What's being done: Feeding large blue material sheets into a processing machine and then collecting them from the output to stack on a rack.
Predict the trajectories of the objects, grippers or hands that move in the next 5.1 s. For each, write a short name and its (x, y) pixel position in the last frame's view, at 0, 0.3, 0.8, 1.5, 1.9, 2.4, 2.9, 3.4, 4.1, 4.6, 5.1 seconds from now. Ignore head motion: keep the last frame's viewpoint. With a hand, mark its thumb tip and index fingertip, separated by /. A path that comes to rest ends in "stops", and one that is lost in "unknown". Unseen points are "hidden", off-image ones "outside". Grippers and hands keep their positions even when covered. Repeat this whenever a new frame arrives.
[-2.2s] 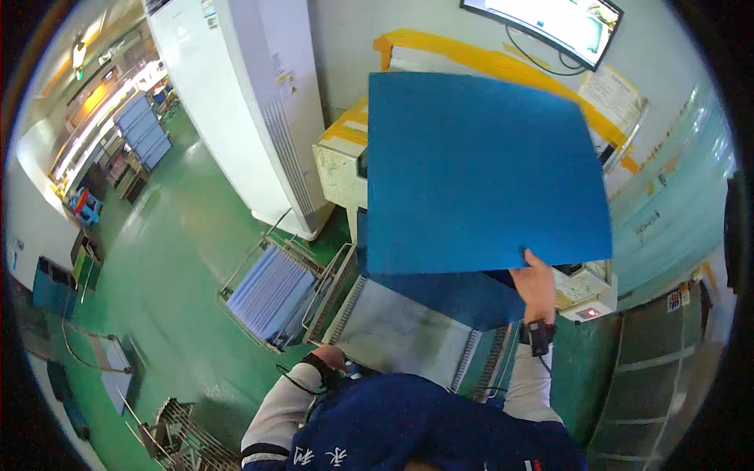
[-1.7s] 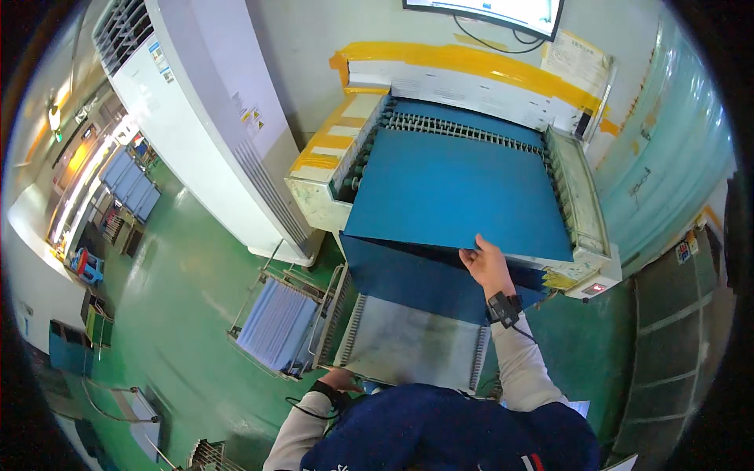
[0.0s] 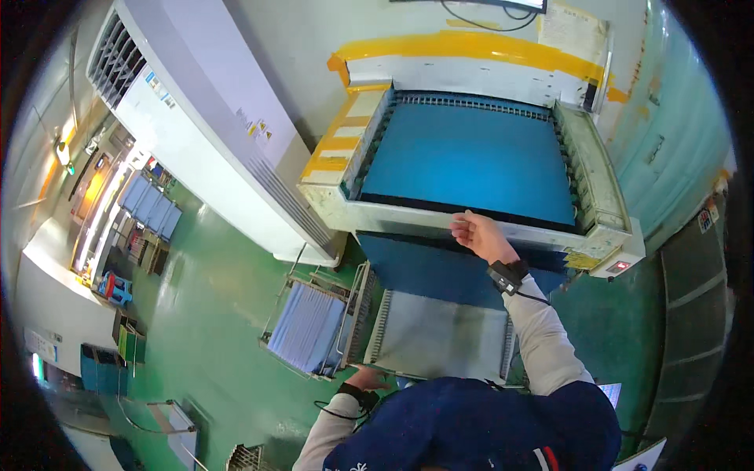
large blue sheet: (448, 272) (448, 272) (448, 272) (464, 275) (464, 281) (456, 278) stops
right hand: (466, 212)/(455, 219) (455, 247)/(455, 246) (460, 268)/(458, 256) (457, 290)/(458, 280) (453, 290)/(455, 282) (460, 272)/(462, 271) stops

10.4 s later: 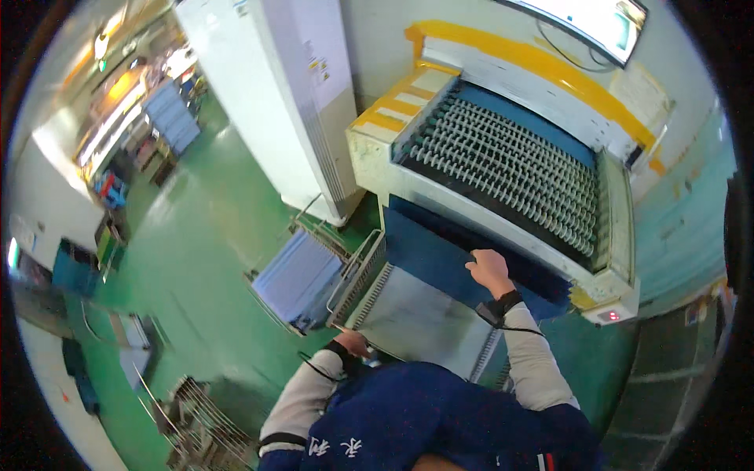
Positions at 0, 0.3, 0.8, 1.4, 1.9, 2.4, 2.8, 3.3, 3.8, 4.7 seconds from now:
large blue sheet: (459, 266) (428, 271) (456, 207) (474, 174) (480, 162) stops
right hand: (470, 267)/(474, 259) (484, 262)/(490, 248) (574, 220)/(573, 214) (541, 209)/(541, 207) (529, 201)/(524, 199) (518, 204)/(506, 207) (502, 219)/(496, 220) (482, 258)/(480, 246) (477, 265)/(482, 257) (477, 258)/(485, 247)

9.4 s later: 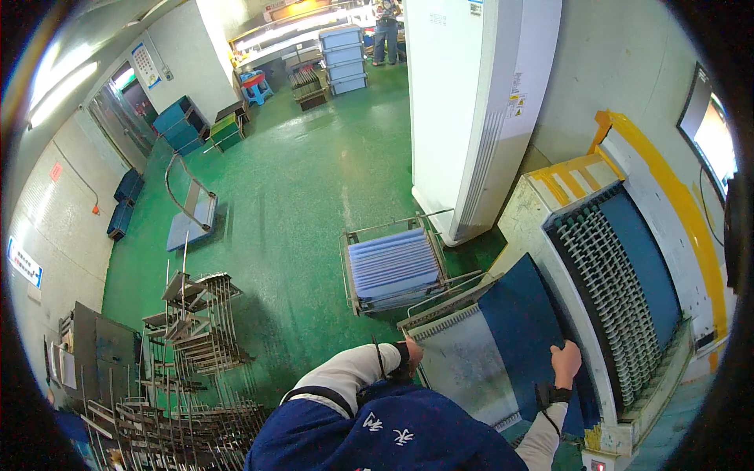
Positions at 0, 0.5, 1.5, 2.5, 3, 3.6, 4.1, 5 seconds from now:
large blue sheet: (527, 338) (528, 339) (516, 351) (605, 312) (620, 305) (636, 305) (643, 298) (646, 295)
right hand: (554, 349)/(564, 346) (556, 350)/(565, 349) (549, 356)/(561, 351) (629, 385)/(642, 371) (614, 364)/(614, 359) (592, 346)/(585, 345) (595, 342)/(589, 344) (598, 338)/(587, 338)

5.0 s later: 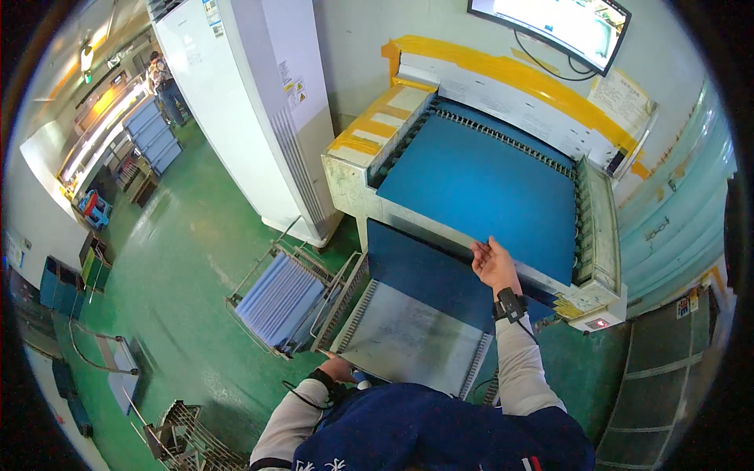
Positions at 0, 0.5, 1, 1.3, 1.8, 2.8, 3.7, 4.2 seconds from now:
large blue sheet: (487, 190) (474, 181) stops
right hand: (492, 237)/(481, 244) (476, 245)/(472, 249) (462, 266)/(464, 259) (458, 276)/(460, 263) (452, 288)/(457, 264) (452, 276)/(454, 270) stops

